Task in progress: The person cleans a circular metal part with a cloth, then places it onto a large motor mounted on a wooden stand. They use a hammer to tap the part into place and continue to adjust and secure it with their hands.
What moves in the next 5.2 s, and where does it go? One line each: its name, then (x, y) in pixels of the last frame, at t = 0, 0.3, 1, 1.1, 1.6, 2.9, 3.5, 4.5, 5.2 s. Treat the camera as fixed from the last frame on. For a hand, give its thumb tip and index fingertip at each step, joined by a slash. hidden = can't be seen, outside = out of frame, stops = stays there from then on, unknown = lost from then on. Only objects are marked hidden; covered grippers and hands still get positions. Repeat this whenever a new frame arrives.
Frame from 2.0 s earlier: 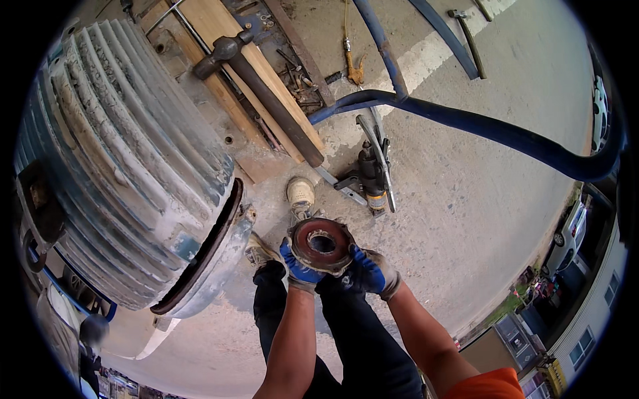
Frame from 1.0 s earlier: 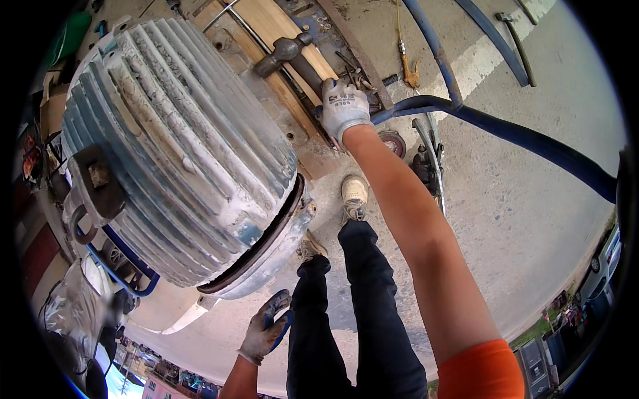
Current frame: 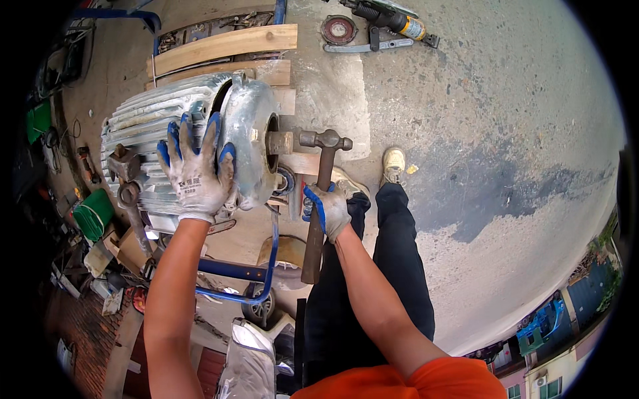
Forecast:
ball-peen hammer with dark handle: (321, 195) (344, 184) (352, 199) (289, 213) (302, 184) (407, 151) outside outside outside
left hand: (227, 153)/(214, 118) (217, 155)/(209, 124) (222, 149)/(215, 117) (219, 149)/(214, 118) (219, 150)/(217, 118) (230, 155)/(213, 123) (241, 179)/(225, 142) (261, 176)/(231, 151) (204, 259)/(196, 250)
right hand: (311, 184)/(310, 188) (336, 172)/(336, 179) (326, 203)/(331, 202) (287, 215)/(293, 210) (307, 169)/(309, 174) (400, 138)/(395, 138) outside (276, 24)/(281, 23) (321, 11)/(323, 14)

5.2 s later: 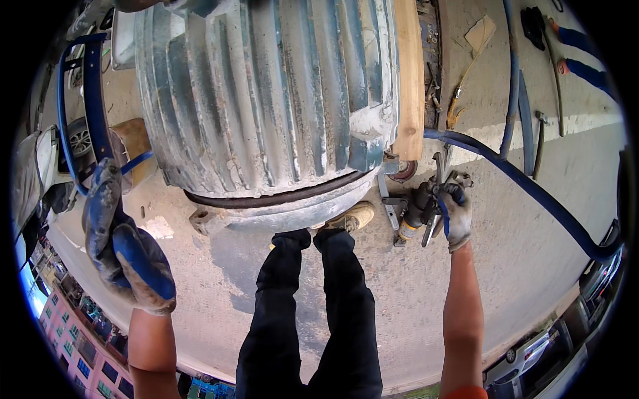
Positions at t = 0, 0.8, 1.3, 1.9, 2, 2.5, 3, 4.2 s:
round red-brown metal bearing cover: (402, 169) (402, 169) (402, 169) (402, 169) (402, 169) (399, 166) (402, 167) (332, 225)
long dark bolt: hidden hidden (393, 242) hidden hidden hidden hidden (401, 102)
left hand: (109, 245)/(101, 189) (191, 243)/(185, 212) (187, 246)/(175, 214) (284, 278)/(283, 255) (313, 276)/(316, 257) (346, 245)/(350, 233) (341, 232)/(343, 227) (307, 222)/(307, 221)
right hand: (436, 192)/(432, 191) (388, 252)/(380, 246) (386, 262)/(379, 250) (417, 217)/(413, 209) (409, 211)/(405, 205) (403, 172)/(404, 180) (400, 171)/(404, 177) (439, 161)/(442, 154)

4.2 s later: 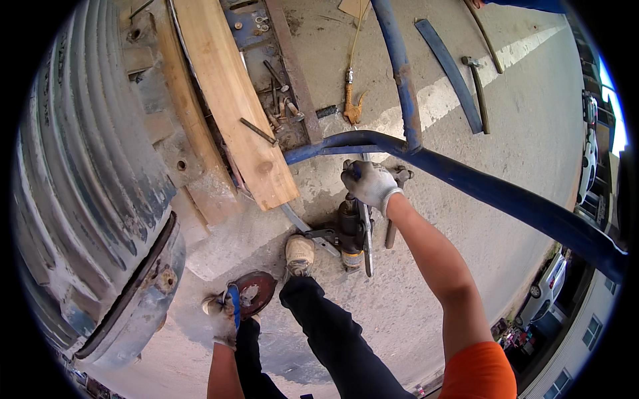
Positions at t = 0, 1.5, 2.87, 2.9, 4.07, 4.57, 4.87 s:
round red-brown metal bearing cover: (251, 294) (228, 388) outside outside outside (224, 383) (216, 373)
orange air blow gun with hose: (352, 108) (304, 381) outside outside (251, 390) (312, 301) (401, 199)
left hand: (226, 296)/(230, 292) (215, 387)/(218, 370) outside/(225, 395) outside/(226, 394) outside/(224, 384) (211, 385)/(216, 370) (197, 370)/(206, 355)
right hand: (350, 175)/(353, 163) (331, 359)/(321, 349) outside outside outside/(261, 391) (314, 318)/(322, 301) (372, 241)/(375, 221)

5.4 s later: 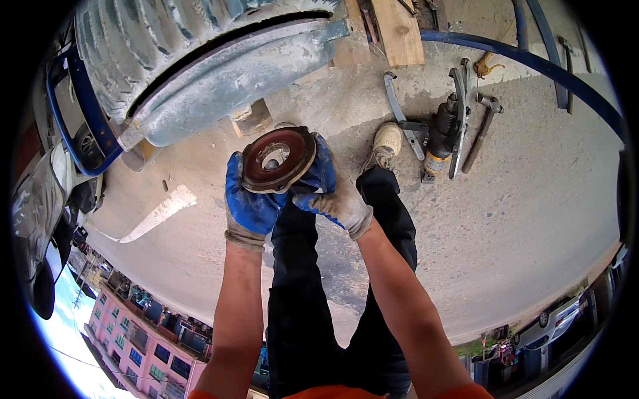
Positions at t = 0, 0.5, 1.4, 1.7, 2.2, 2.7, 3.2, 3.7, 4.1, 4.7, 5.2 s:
round red-brown metal bearing cover: (278, 159) (270, 144) (310, 167) (313, 187) (326, 182) (339, 228) (304, 291) (295, 316) (302, 314) stops
orange air blow gun with hose: (484, 66) (484, 66) (484, 66) (479, 68) (491, 90) (420, 138) (397, 124) (451, 114) (399, 94) (387, 80) (366, 77)
left hand: (235, 158)/(262, 146) (218, 148)/(245, 135) (286, 174)/(294, 148) (293, 188)/(296, 164) (310, 185)/(310, 159) (325, 241)/(321, 235) (289, 299)/(287, 278) (284, 324)/(280, 303) (291, 323)/(287, 303) stops
right hand: (311, 179)/(311, 143) (307, 143)/(299, 118) (426, 125)/(435, 109) (485, 65)/(485, 54) (515, 102)/(511, 89) (449, 160)/(457, 125) (435, 179)/(446, 144) (470, 196)/(497, 161) (421, 183)/(434, 139) (394, 166)/(413, 126) (374, 175)/(392, 141)

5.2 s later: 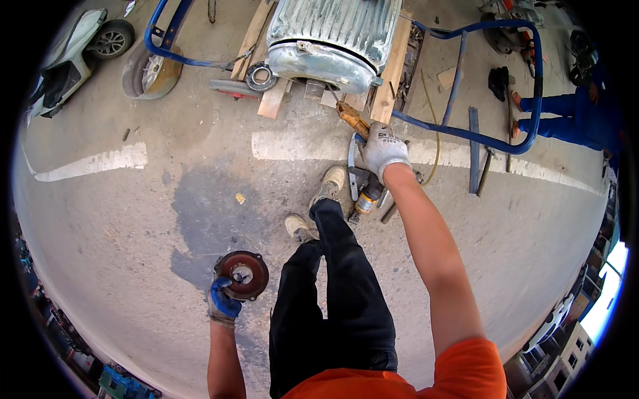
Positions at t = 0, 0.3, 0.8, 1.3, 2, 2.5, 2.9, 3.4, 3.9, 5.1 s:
round red-brown metal bearing cover: (242, 275) (248, 253) (288, 151) (298, 115) (305, 90) (300, 90) (300, 92) (294, 95) hidden hidden
orange air blow gun with hose: (353, 120) (361, 145) (423, 166) stops
long dark bolt: (390, 89) (390, 89) (390, 89) (390, 89) (390, 89) (390, 89) (390, 89) (390, 89) (389, 91) (323, 101)
left hand: (227, 283)/(226, 263) (234, 260)/(231, 239) (273, 148)/(277, 138) (285, 102)/(296, 107) (281, 82)/(291, 87) (276, 77)/(282, 82) (278, 76)/(284, 83) (286, 80)/(288, 80) (282, 88)/(282, 83) (283, 106)/(284, 98)
right hand: (363, 142)/(374, 133) (376, 166)/(389, 149) (368, 187)/(371, 176) (322, 128)/(317, 115) (316, 101)/(325, 96) (315, 98)/(324, 94) (318, 97)/(323, 95) (299, 104)/(303, 96) (386, 101)/(395, 102) (309, 115)/(321, 113)

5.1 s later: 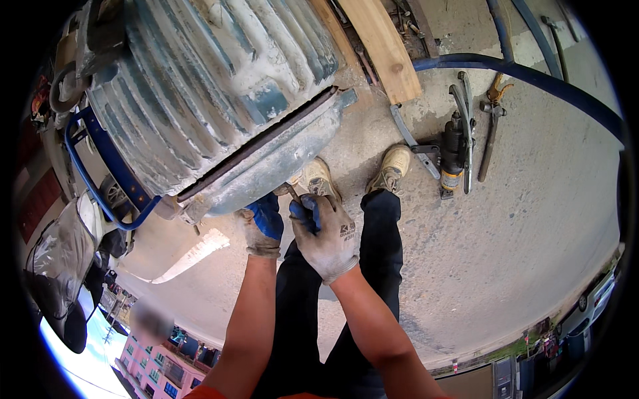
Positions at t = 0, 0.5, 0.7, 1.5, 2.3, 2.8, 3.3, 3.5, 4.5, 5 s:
left hand: (270, 194)/(265, 181) (281, 205)/(276, 193) (279, 204)/(273, 189) (270, 191)/(266, 184) (292, 206)/(289, 188) (305, 211)/(295, 192) (293, 210)/(282, 189) (290, 210)/(284, 192) (289, 208)/(284, 190) (288, 205)/(281, 183)
right hand: (296, 214)/(308, 198) (299, 218)/(307, 207) (308, 215)/(315, 206) (299, 218)/(303, 203) (297, 218)/(300, 201) (299, 218)/(297, 206) (307, 215)/(302, 202) (310, 220)/(306, 204) (301, 206)/(307, 186) (299, 201)/(303, 185)

